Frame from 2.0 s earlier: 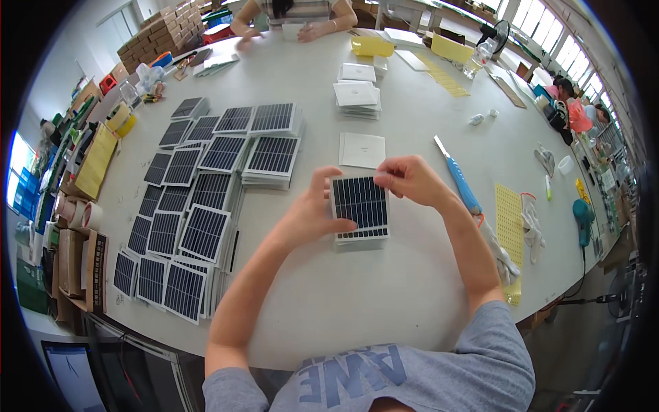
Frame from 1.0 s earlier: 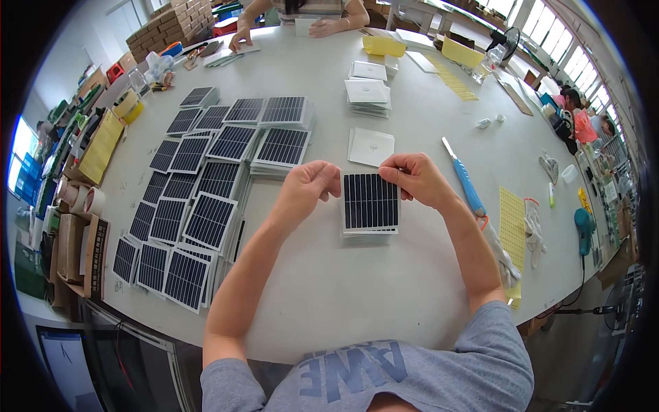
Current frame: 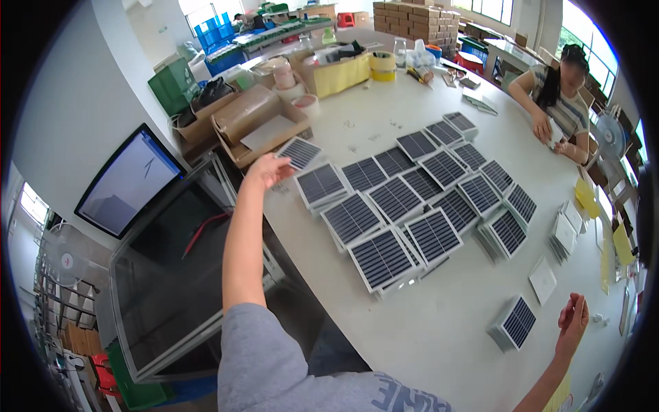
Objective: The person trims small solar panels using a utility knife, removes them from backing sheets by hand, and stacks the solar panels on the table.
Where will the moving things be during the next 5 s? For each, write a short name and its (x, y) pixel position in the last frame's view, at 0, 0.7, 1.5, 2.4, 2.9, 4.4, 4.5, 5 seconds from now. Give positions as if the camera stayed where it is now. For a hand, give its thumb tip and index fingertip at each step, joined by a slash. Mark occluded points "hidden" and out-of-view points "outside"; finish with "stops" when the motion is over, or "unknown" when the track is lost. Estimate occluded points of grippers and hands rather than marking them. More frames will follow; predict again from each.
small solar panel: (299, 153) (315, 158) (330, 161) stops
small solar panel: (518, 321) (518, 321) (518, 321) (532, 315) (536, 314) (541, 313) (541, 309) (552, 287)
left hand: (289, 160)/(288, 156) (300, 166)/(304, 153) (498, 292)/(518, 265) (540, 288)/(540, 285) (540, 286)/(539, 282) (523, 311)/(542, 306) (521, 310)/(540, 305) (504, 324)/(514, 271)
right hand: (582, 298)/(572, 297) (573, 301)/(563, 304) (541, 297)/(539, 295) (545, 324)/(552, 294) (550, 328)/(553, 297) (567, 307)/(565, 295) (569, 305)/(567, 290) (559, 297)/(558, 295)

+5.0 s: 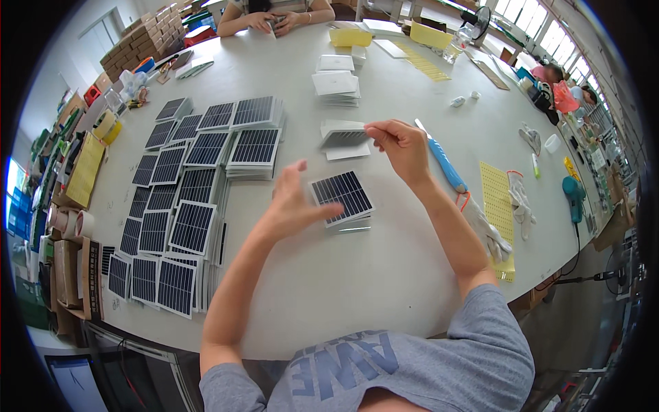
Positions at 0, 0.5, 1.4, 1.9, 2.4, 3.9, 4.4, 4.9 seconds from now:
small solar panel: (342, 197) (349, 137) (346, 139) (346, 139) hidden hidden hidden hidden
small solar panel: hidden (344, 198) (344, 198) (346, 198) (351, 129) hidden hidden hidden
small solar panel: hidden hidden hidden hidden (346, 198) (344, 144) (347, 137) (347, 137)
small solar panel: hidden hidden hidden hidden hidden (341, 203) (343, 202) (344, 187)
left hand: (337, 211)/(301, 163) (333, 221)/(305, 160) (325, 230)/(315, 168) (326, 231)/(314, 171) (329, 232)/(317, 171) (319, 235)/(310, 172) (322, 237)/(316, 174) (318, 232)/(311, 171)
right hand: (367, 134)/(365, 133) (369, 136)/(368, 140) (354, 160)/(353, 159) (356, 167)/(363, 170) (378, 132)/(380, 131) (366, 134)/(368, 134) (358, 193)/(358, 179) (359, 169)/(358, 162)

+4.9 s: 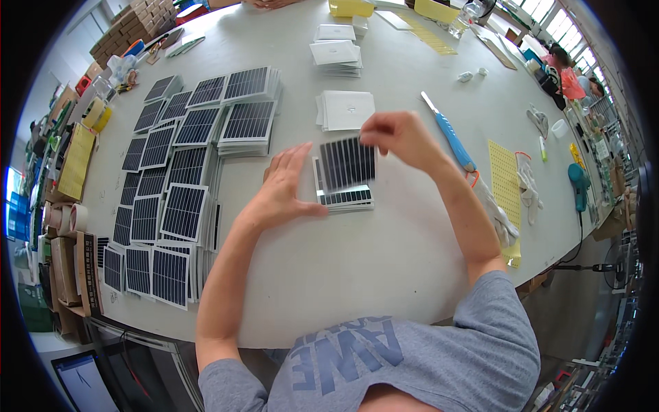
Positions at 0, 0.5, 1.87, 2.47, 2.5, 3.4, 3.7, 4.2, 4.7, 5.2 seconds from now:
small solar panel: (347, 163) (349, 112) hidden hidden hidden hidden hidden hidden hidden hidden
small solar panel: hidden (344, 178) (353, 112) (353, 112) (353, 112) hidden hidden hidden hidden hidden
small solar panel: hidden hidden (346, 181) (333, 162) (331, 161) (351, 111) hidden hidden hidden hidden
small solar panel: hidden hidden hidden (345, 193) (345, 193) (346, 174) (354, 109) hidden hidden hidden
small solar panel: hidden hidden hidden hidden hidden hidden (348, 183) (350, 106) (349, 101) hidden
small solar panel: hidden hidden hidden hidden hidden hidden hidden (344, 187) (347, 128) hidden
small solar panel: hidden hidden hidden hidden hidden hidden hidden hidden (344, 188) (357, 101)
left hand: (319, 211)/(310, 145) (321, 216)/(313, 145) (322, 213)/(318, 150) (313, 139)/(311, 137) (307, 137)/(310, 138) (328, 207)/(317, 152) (324, 217)/(321, 155) (316, 218)/(314, 156) (318, 216)/(316, 154) (319, 217)/(320, 159)
right hand: (363, 144)/(362, 135) (364, 153)/(366, 154) (355, 175)/(355, 157) (336, 169)/(361, 162) (336, 169)/(361, 163) (364, 164)/(364, 164) (375, 121)/(374, 115) (379, 108)/(376, 102) (372, 120)/(369, 114) (378, 112)/(376, 105)

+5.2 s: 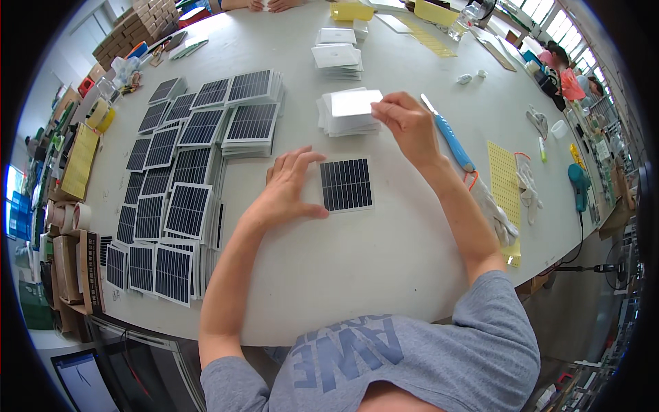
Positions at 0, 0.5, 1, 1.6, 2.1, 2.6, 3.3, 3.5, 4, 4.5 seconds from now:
small solar panel: (346, 184) (354, 100) (356, 72) (323, 41) hidden hidden hidden hidden hidden hidden
stack of white-backed solar panels: (350, 116) (350, 116) (346, 84) (327, 43) stops
white glove with orange cuff: (495, 211) (495, 211) (495, 211) (486, 205) (480, 201) (421, 84) (483, 299) (505, 199) (507, 206) (507, 206)
stack of small solar panels: (253, 88) (253, 88) (253, 88) (253, 88) (253, 88) (253, 88) (253, 88) (253, 88) (240, 96) (265, 97)
stack of small solar panels: (250, 126) (250, 126) (250, 126) (250, 126) (250, 126) (250, 126) (250, 126) (250, 126) (238, 134) (261, 137)
small solar panel: hidden hidden hidden hidden hidden hidden hidden hidden (238, 93) (266, 95)
left hand: (319, 216)/(320, 159) (324, 189)/(311, 145) (327, 184)/(323, 162) (319, 178)/(309, 151) (447, 252)/(450, 210) (374, 234)/(367, 198) (432, 262)/(438, 222) (441, 374)/(455, 364) (253, 188)/(234, 174) (279, 184)/(261, 172)
right hand: (377, 113)/(375, 106) (379, 110)/(381, 103) (361, 101)/(359, 72) (318, 138)/(308, 113) (486, 223)/(486, 202) (436, 99)/(429, 82) (496, 281)/(484, 287) (524, 206)/(516, 193) (254, 75)/(264, 66) (250, 83)/(272, 87)

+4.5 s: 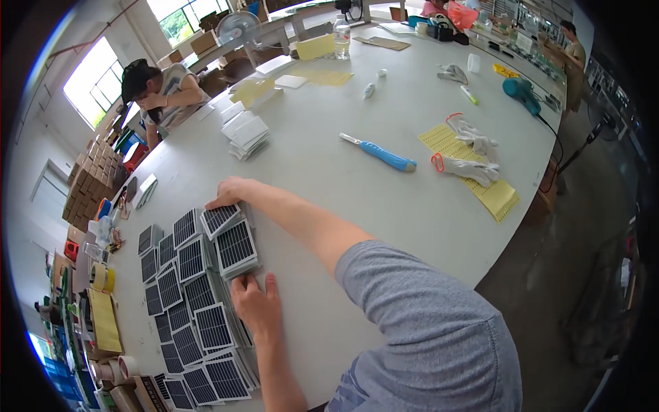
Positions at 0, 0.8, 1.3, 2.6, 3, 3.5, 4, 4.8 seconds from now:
stack of small solar panels: (220, 216) (298, 249) (283, 248) (271, 240) (274, 243) (274, 244) (271, 243) (277, 243)
stack of small solar panels: (236, 248) (335, 278) stops
small solar panel: (219, 215) (297, 247) (280, 246) (264, 238) (265, 242) (263, 242) (265, 239) (256, 187)
left hand: (268, 277)/(251, 275) (314, 310)/(303, 294) (232, 244)/(240, 228) (281, 263)/(236, 233) (282, 265)/(242, 233) (263, 253)/(244, 233) (259, 252)/(240, 231) (266, 251)/(247, 232)
right hand: (204, 209)/(224, 201) (272, 199)/(269, 209) (268, 200)/(260, 219) (263, 225)/(262, 219) (267, 229)/(268, 223) (263, 225)/(263, 222) (263, 219)/(263, 217) (261, 167)/(261, 167)

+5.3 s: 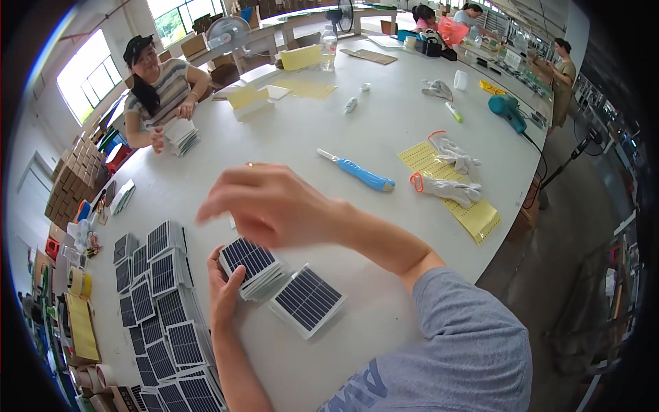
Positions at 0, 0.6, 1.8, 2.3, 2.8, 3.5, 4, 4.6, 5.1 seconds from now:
blue utility knife: (357, 172) (357, 172) (357, 172) (357, 172) (343, 162) (293, 217) (290, 176) (295, 209) (305, 227)
left hand: (242, 268)/(223, 246) (247, 263)/(228, 241) (226, 258)/(215, 239) (224, 261)/(222, 243) (235, 263)/(225, 244) (254, 262)/(218, 244) stops
right hand: (232, 224)/(210, 223) (318, 379)/(342, 379) (240, 219)/(249, 227) (233, 230)/(238, 226) (313, 162)/(324, 150) (288, 226)/(270, 213) (285, 169)/(278, 168) (290, 213)/(261, 189) (302, 236)/(268, 240)

